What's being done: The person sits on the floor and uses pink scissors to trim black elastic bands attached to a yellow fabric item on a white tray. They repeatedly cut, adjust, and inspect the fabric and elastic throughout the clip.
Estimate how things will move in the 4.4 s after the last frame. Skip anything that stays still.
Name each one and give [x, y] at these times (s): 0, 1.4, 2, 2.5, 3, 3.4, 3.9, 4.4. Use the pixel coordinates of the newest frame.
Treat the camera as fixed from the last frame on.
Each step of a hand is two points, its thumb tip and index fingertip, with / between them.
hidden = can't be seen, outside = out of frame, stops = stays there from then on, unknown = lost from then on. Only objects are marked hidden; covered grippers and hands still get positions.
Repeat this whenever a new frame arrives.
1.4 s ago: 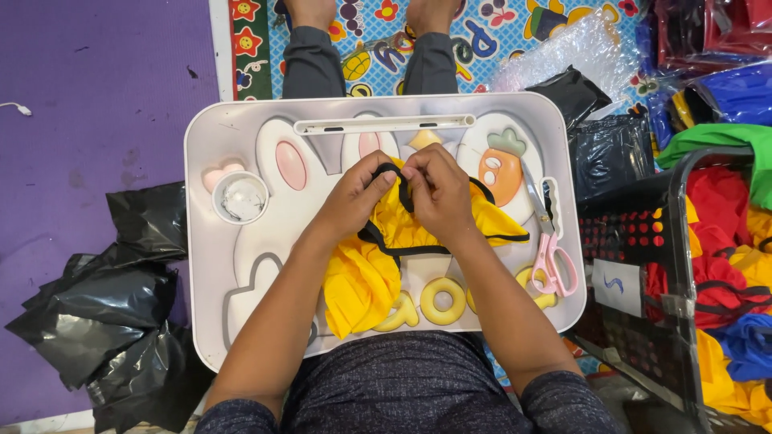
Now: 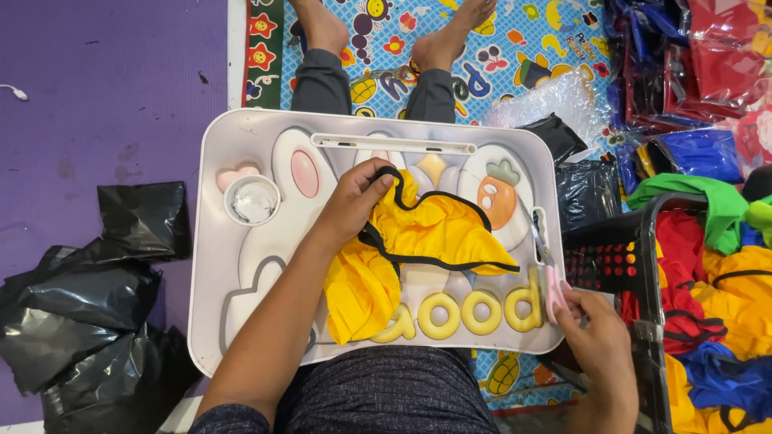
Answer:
yellow fabric cover with black elastic trim: [408, 241] [395, 254] [397, 254] [395, 259] [395, 258] [396, 258] [403, 257] [410, 260]
pink-handled scissors: [549, 270] [454, 244] [456, 247] [453, 242] [471, 240] [451, 244] [541, 234] [536, 256]
left hand: [393, 177]/[398, 175] [398, 187]/[406, 183] [401, 188]/[409, 185] [404, 195]/[415, 191] [403, 195]/[413, 191] [406, 200]/[416, 193] [410, 206]/[416, 198] [416, 189]/[424, 192]
right hand: [559, 311]/[564, 298] [471, 297]/[479, 265] [452, 303]/[478, 275] [464, 294]/[478, 263] [466, 294]/[481, 265] [459, 300]/[475, 268] [541, 283]/[559, 261] [538, 296]/[547, 290]

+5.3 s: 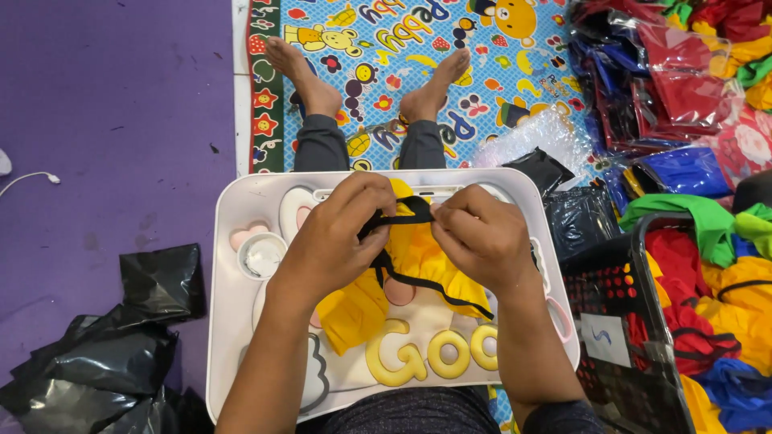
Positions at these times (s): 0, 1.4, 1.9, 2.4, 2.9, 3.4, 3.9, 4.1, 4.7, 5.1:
yellow fabric cover with black elastic trim: [403, 257] [408, 259] [408, 261] [424, 242] [403, 224] [411, 232] [394, 238] [400, 249] [401, 252] [399, 278]
left hand: [388, 225]/[396, 214] [404, 216]/[417, 216] [397, 216]/[413, 221] [391, 235]/[389, 205] [432, 261]/[442, 256] [376, 207]/[391, 199] [396, 218]/[399, 216] [379, 209]/[385, 213] [417, 227]/[425, 219] [407, 218]/[416, 223]
right hand: [430, 217]/[435, 222] [434, 219]/[429, 215] [453, 204]/[435, 207] [449, 204]/[452, 199] [425, 210]/[444, 216] [445, 224]/[453, 228] [423, 221]/[424, 211] [446, 220]/[438, 217] [433, 228]/[443, 220] [422, 215]/[420, 222]

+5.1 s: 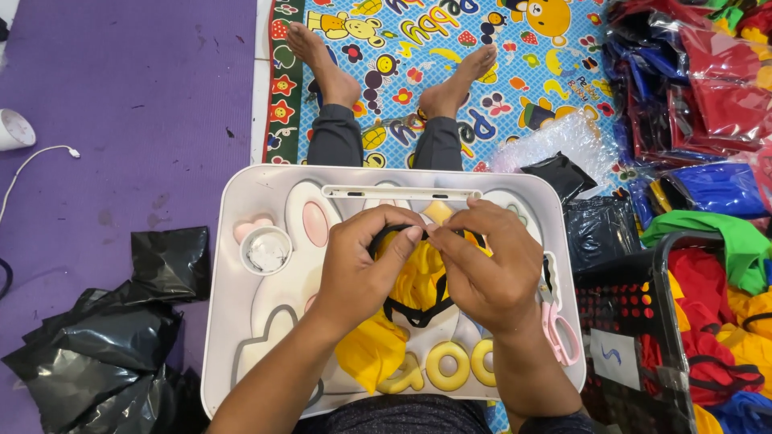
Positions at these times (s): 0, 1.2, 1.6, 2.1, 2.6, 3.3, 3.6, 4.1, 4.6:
yellow fabric cover with black elastic trim: [404, 289] [402, 295] [406, 299] [410, 312] [414, 312] [412, 323] [410, 328] [403, 336] [399, 337]
pink-handled scissors: [550, 304] [550, 304] [550, 304] [551, 301] [551, 300] [552, 311] [513, 310] [492, 309] [492, 310]
left hand: [417, 227]/[426, 233] [414, 226]/[419, 241] [413, 220]/[422, 236] [404, 212]/[416, 228] [402, 204]/[413, 207] [415, 218]/[424, 219] [421, 229]/[432, 228] [424, 238]/[436, 236] [424, 238]/[437, 240]
right hand: [433, 226]/[430, 232] [428, 231]/[428, 232] [448, 229]/[445, 222] [537, 227]/[527, 226] [564, 345]/[572, 336] [528, 356]/[542, 325] [493, 363]/[514, 320] [487, 354]/[502, 322] [495, 349]/[504, 324]

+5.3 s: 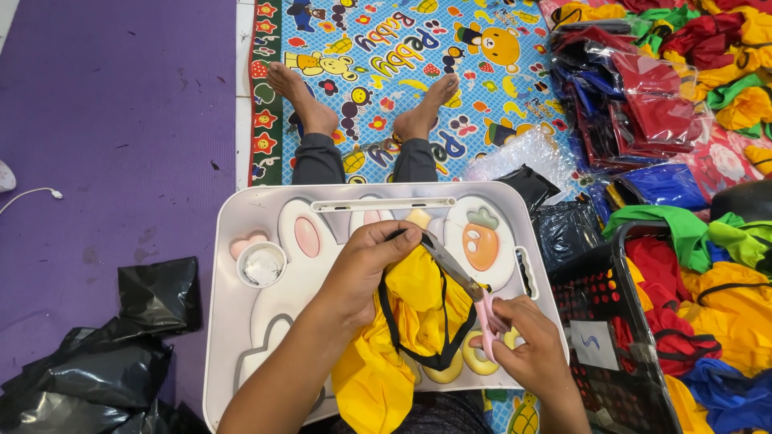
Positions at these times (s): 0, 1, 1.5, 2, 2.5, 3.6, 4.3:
yellow fabric cover with black elastic trim: [401, 323] [401, 309] [417, 266] [415, 264] [415, 265] [421, 256] [428, 268]
pink-handled scissors: [479, 294] [508, 275] [517, 246] [496, 306] [496, 315] [483, 307] [498, 307]
left hand: [415, 234]/[426, 235] [429, 253]/[432, 246] [429, 268]/[440, 258] [424, 255]/[422, 265] [423, 256]/[422, 266] [428, 245]/[419, 237] [431, 251]/[420, 240]
right hand: [480, 342]/[486, 313] [492, 323]/[498, 297] [479, 306]/[496, 277] [491, 356]/[508, 329] [499, 365]/[511, 337] [486, 364]/[500, 335] [493, 366]/[505, 333]

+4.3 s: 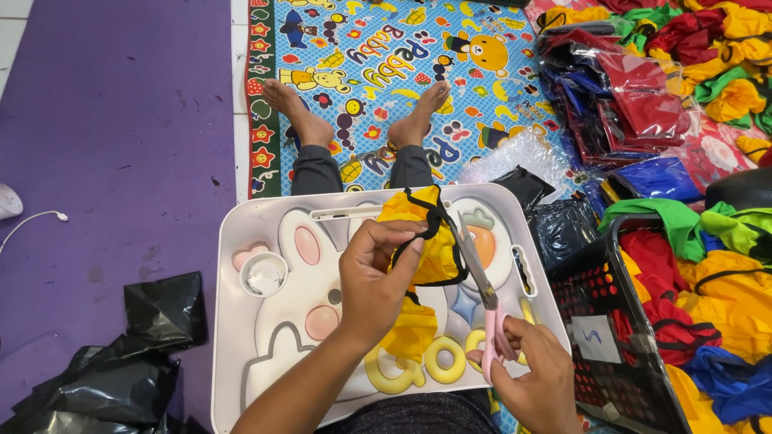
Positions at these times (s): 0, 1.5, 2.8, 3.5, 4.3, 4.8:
yellow fabric cover with black elastic trim: [417, 265] [408, 294] [379, 249] [365, 217] [404, 255] [396, 236]
pink-handled scissors: [490, 301] [514, 283] [513, 302] hidden hidden hidden
left hand: [419, 248]/[408, 239] [417, 241]/[409, 226] [391, 247]/[389, 235] [349, 212]/[356, 226] [335, 217]/[350, 234] [371, 232]/[387, 221]
right hand: [488, 360]/[498, 326] [519, 328]/[532, 308] [506, 319]/[515, 303] [452, 213]/[455, 224] [473, 196]/[464, 213] [441, 215]/[446, 196]

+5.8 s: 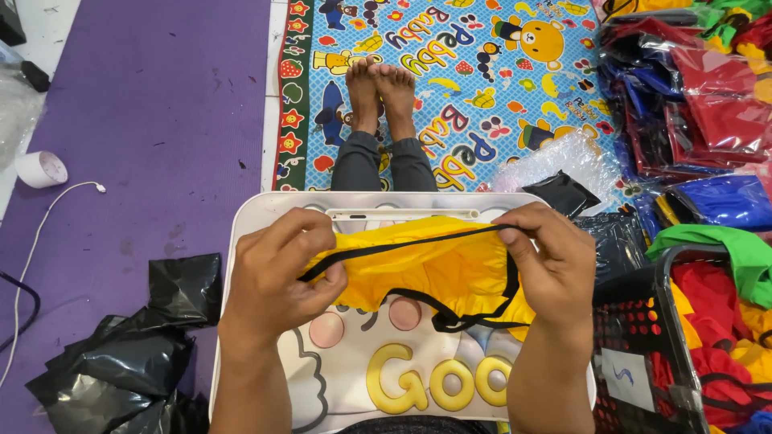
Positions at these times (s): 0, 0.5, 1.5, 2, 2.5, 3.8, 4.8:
yellow fabric cover with black elastic trim: [416, 268] [390, 240] [416, 235] [396, 230] [391, 234] [418, 267] [417, 254]
left hand: [331, 250]/[336, 241] [230, 227]/[228, 204] [375, 215]/[400, 234] [316, 217]/[342, 226] [385, 228]/[406, 231] [379, 242]/[392, 235] [314, 219]/[316, 256]
right hand: [506, 224]/[496, 226] [559, 207]/[561, 201] [476, 216]/[476, 222] [493, 218]/[491, 228] [452, 227]/[447, 225] [465, 225]/[466, 211] [546, 230]/[543, 242]

